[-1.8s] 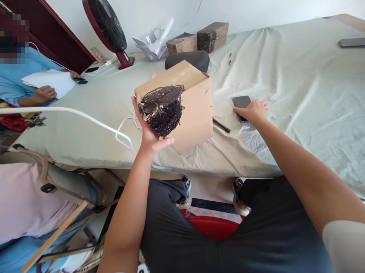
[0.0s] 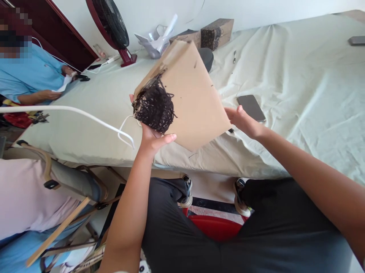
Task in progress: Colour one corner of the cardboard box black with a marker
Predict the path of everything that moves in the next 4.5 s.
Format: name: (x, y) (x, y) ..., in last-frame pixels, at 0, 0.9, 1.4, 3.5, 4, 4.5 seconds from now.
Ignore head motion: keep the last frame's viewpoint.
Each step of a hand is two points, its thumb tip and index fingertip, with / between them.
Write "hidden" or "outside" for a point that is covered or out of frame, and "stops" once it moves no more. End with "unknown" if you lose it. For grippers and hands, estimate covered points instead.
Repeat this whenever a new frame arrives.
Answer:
cardboard box with a blackened corner: (181, 97) (181, 102) (184, 104) hidden hidden (211, 91)
black marker pen: hidden (223, 118) (222, 117) hidden (252, 125) hidden
left hand: (177, 142)/(129, 91) (181, 146)/(139, 90) (182, 144)/(142, 94) unknown
right hand: (232, 107)/(215, 111) (220, 119)/(219, 121) (218, 119)/(216, 122) unknown

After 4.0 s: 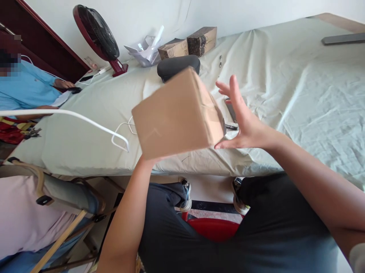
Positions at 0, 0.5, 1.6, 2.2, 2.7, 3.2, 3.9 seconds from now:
cardboard box with a blackened corner: hidden (193, 98) (203, 133) (197, 132) (178, 124) (177, 124) hidden
black marker pen: (230, 127) hidden hidden hidden (212, 119) (210, 121) (217, 156)
right hand: (213, 152)/(229, 72) (220, 134)/(231, 67) (221, 149)/(221, 80) (230, 131)/(218, 81) (214, 122)/(214, 122) (229, 118)/(222, 115) (190, 140)/(190, 147)

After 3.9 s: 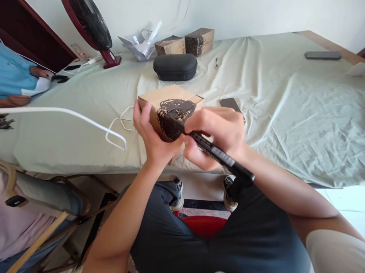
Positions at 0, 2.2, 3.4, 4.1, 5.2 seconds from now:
cardboard box with a blackened corner: hidden hidden (171, 116) (167, 115) (163, 119)
black marker pen: (216, 152) (207, 138) (219, 124) (225, 104) (215, 120)
right hand: (191, 135)/(191, 142) (191, 135)/(193, 136) (185, 129)/(194, 132) (200, 106)/(210, 111) (223, 121)/(217, 119)

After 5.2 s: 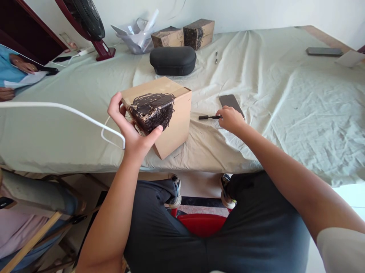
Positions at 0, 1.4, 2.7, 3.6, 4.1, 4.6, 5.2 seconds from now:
cardboard box with a blackened corner: (159, 115) (160, 114) (161, 114) hidden hidden (156, 101) (165, 102)
black marker pen: (214, 117) (214, 121) (222, 126) stops
black smartphone: (231, 105) (231, 105) (230, 107) (169, 127) (158, 130) (183, 106) (226, 105)
right hand: (222, 119)/(216, 116) (196, 122)/(204, 125) (221, 108)/(229, 103) (186, 99)/(159, 117) (174, 115)/(150, 125) (197, 85)/(174, 97) (227, 105)/(227, 101)

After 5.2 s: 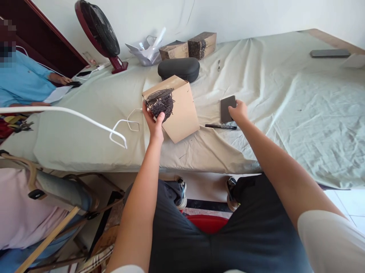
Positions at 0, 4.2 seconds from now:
cardboard box with a blackened corner: (172, 108) (194, 101)
left hand: (163, 115)/(146, 98) (183, 149)/(143, 108)
right hand: (230, 109)/(230, 106) (226, 133)/(253, 76)

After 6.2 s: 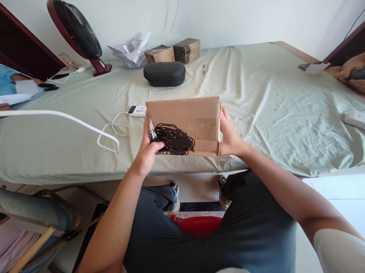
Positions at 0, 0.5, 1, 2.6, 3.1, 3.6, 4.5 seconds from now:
cardboard box with a blackened corner: (184, 127) (170, 122) (167, 124) hidden (175, 120) (171, 118) (173, 117)
black marker pen: hidden (210, 126) (203, 124) (229, 87) (205, 168) (200, 164) (200, 156)
left hand: (162, 142)/(152, 111) (167, 144)/(136, 101) (164, 144)/(136, 104) unknown
right hand: (201, 158)/(204, 100) (202, 132)/(199, 114) (202, 125)/(201, 125) (191, 93)/(190, 104) (178, 148)/(185, 153) (176, 151)/(178, 151) (179, 140)/(175, 140)

